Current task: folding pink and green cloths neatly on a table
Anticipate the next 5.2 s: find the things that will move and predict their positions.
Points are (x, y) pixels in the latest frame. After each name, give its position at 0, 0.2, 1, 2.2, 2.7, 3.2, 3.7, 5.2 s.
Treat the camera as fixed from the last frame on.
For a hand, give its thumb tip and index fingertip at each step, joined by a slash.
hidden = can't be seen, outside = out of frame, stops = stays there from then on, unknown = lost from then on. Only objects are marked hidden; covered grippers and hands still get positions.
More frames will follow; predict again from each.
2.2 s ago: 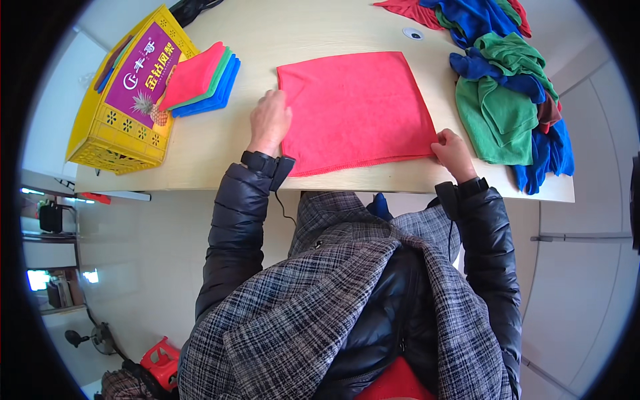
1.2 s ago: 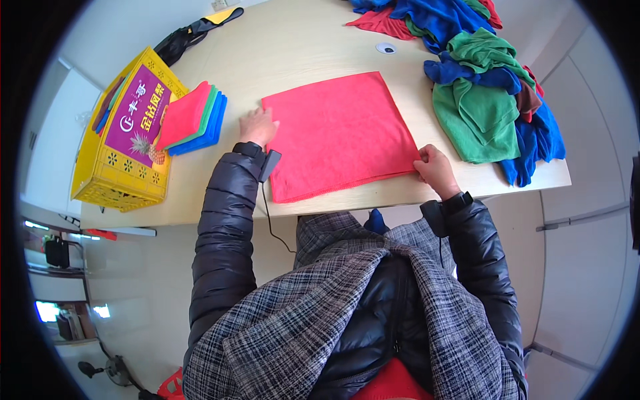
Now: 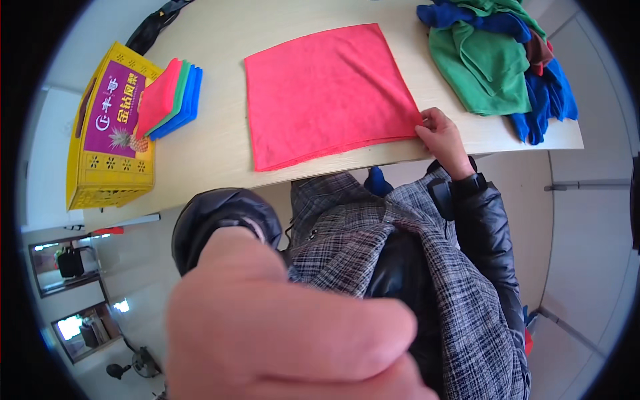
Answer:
pink cloth: (328, 94) (332, 93) (334, 92) (328, 95) (326, 96) (342, 101) (350, 102) (334, 94)
left hand: (396, 363)/(407, 356) (417, 351)/(428, 341) (285, 156)/(282, 139) (336, 150)/(333, 149) (319, 160)/(314, 150) (299, 139)/(294, 129) (400, 74)/(397, 48) (327, 154)/(318, 122)
right hand: (416, 125)/(417, 118) (422, 128)/(422, 119) (430, 96)/(424, 83) (382, 65)/(368, 49) (381, 136)/(371, 110) (394, 172)/(388, 144) (398, 192)/(390, 167) (385, 142)/(387, 107)

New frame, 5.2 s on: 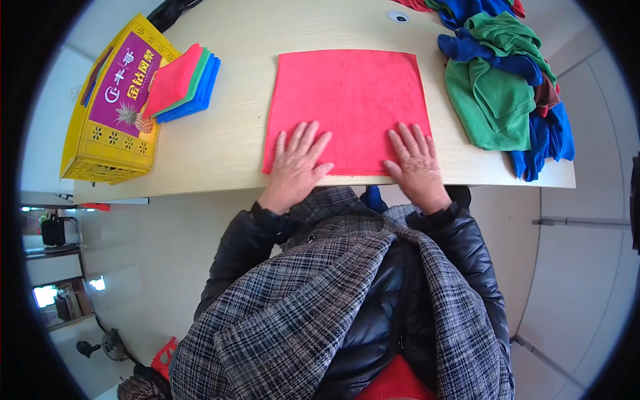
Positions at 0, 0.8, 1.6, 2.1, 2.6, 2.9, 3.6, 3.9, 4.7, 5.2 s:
pink cloth: (348, 109) (351, 109) (351, 110) (349, 108) (347, 142) (345, 123) (350, 113) (349, 115) (353, 122) (354, 123)
left hand: (333, 166)/(328, 133) (316, 118)/(307, 88) (309, 74)/(298, 54) (302, 180)/(295, 138) (274, 199)/(276, 186) (270, 117)/(266, 116) (279, 124)/(269, 106) (279, 136)/(264, 115) (304, 148)/(294, 120) (335, 171)/(339, 139)
right hand: (389, 162)/(396, 129) (386, 115)/(396, 85) (388, 71)/(401, 52) (409, 182)/(407, 138) (428, 199)/(414, 176) (419, 119)/(420, 117) (424, 117)/(426, 111) (423, 136)/(427, 117) (429, 150)/(434, 131) (427, 150)/(433, 131)

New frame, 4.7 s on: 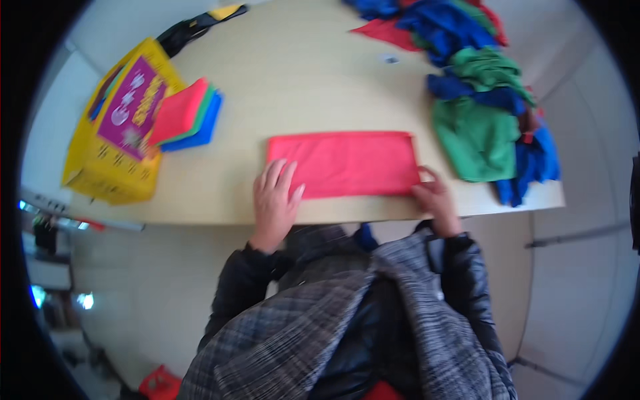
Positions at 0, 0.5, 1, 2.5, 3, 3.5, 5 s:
pink cloth: (343, 164) (344, 164) (340, 165) (342, 166) (346, 166) (343, 165) (330, 165)
left hand: (297, 189)/(289, 163) (327, 210)/(329, 181) (292, 200)/(280, 175) (309, 169)/(296, 144) (314, 188)/(304, 162) (311, 189)/(298, 168) (322, 198)/(304, 171)
right hand: (414, 186)/(419, 167) (412, 186)/(417, 168) (414, 187)/(419, 169) (378, 164)/(393, 140) (400, 187)/(410, 161) (426, 194)/(433, 173) (443, 196)/(446, 183)

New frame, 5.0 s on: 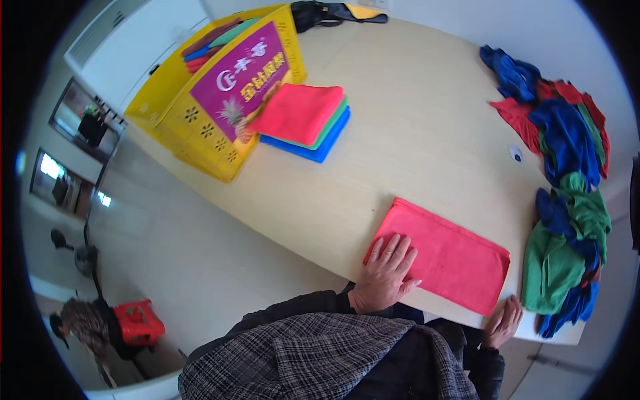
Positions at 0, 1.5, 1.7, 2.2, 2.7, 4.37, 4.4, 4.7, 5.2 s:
pink cloth: (440, 255) (443, 256) (444, 255) (446, 256) (445, 256) (454, 251) stops
left hand: (417, 280)/(413, 248) (426, 257)/(430, 231) (415, 250)/(420, 223) (385, 233)/(371, 218) (387, 226)/(392, 214) (479, 254)/(471, 251) (482, 255)/(473, 253) (445, 249)/(443, 236) (431, 274)/(441, 250)
right hand: (504, 311)/(511, 300) (434, 265)/(453, 242) (462, 269)/(479, 247) (455, 273)/(479, 249) (416, 293)/(449, 266) (407, 305)/(406, 288) (408, 305)/(407, 287) (409, 308)/(417, 281) (423, 302)/(431, 276)

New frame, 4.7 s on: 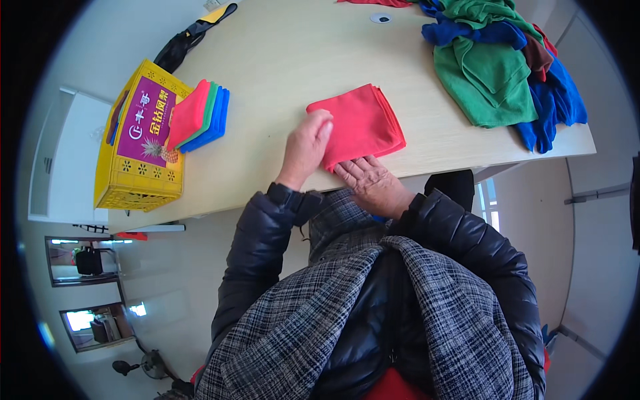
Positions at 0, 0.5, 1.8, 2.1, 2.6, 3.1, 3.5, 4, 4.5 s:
left hand: (332, 122)/(329, 115) (347, 153)/(342, 128) (338, 158)/(334, 150) (336, 158)/(331, 146) (332, 156)/(328, 145) (329, 165)/(325, 156) (328, 169)/(321, 167) (329, 159)/(323, 156) (330, 160)/(324, 150)
right hand: (354, 195)/(336, 166) (342, 176)/(338, 152) (354, 130)/(356, 105) stops

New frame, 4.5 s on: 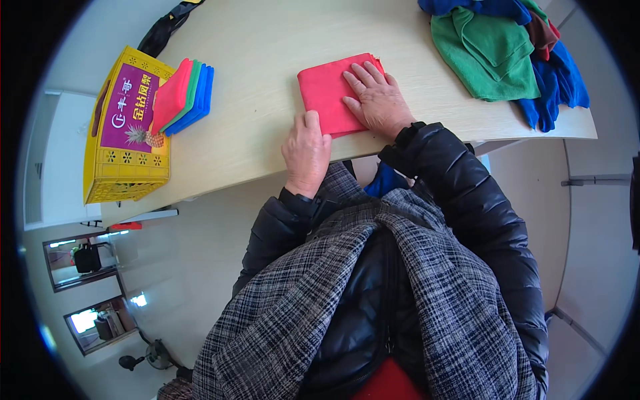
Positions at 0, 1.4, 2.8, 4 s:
pink cloth: (343, 94) (306, 110) (318, 110) (316, 111)
left hand: (321, 131)/(315, 120) (301, 149)/(298, 132) (309, 144)/(299, 122) (267, 117)/(258, 105)
right hand: (346, 97)/(350, 72) (401, 125)/(391, 112) (366, 107)/(369, 75) (361, 82)/(358, 65)

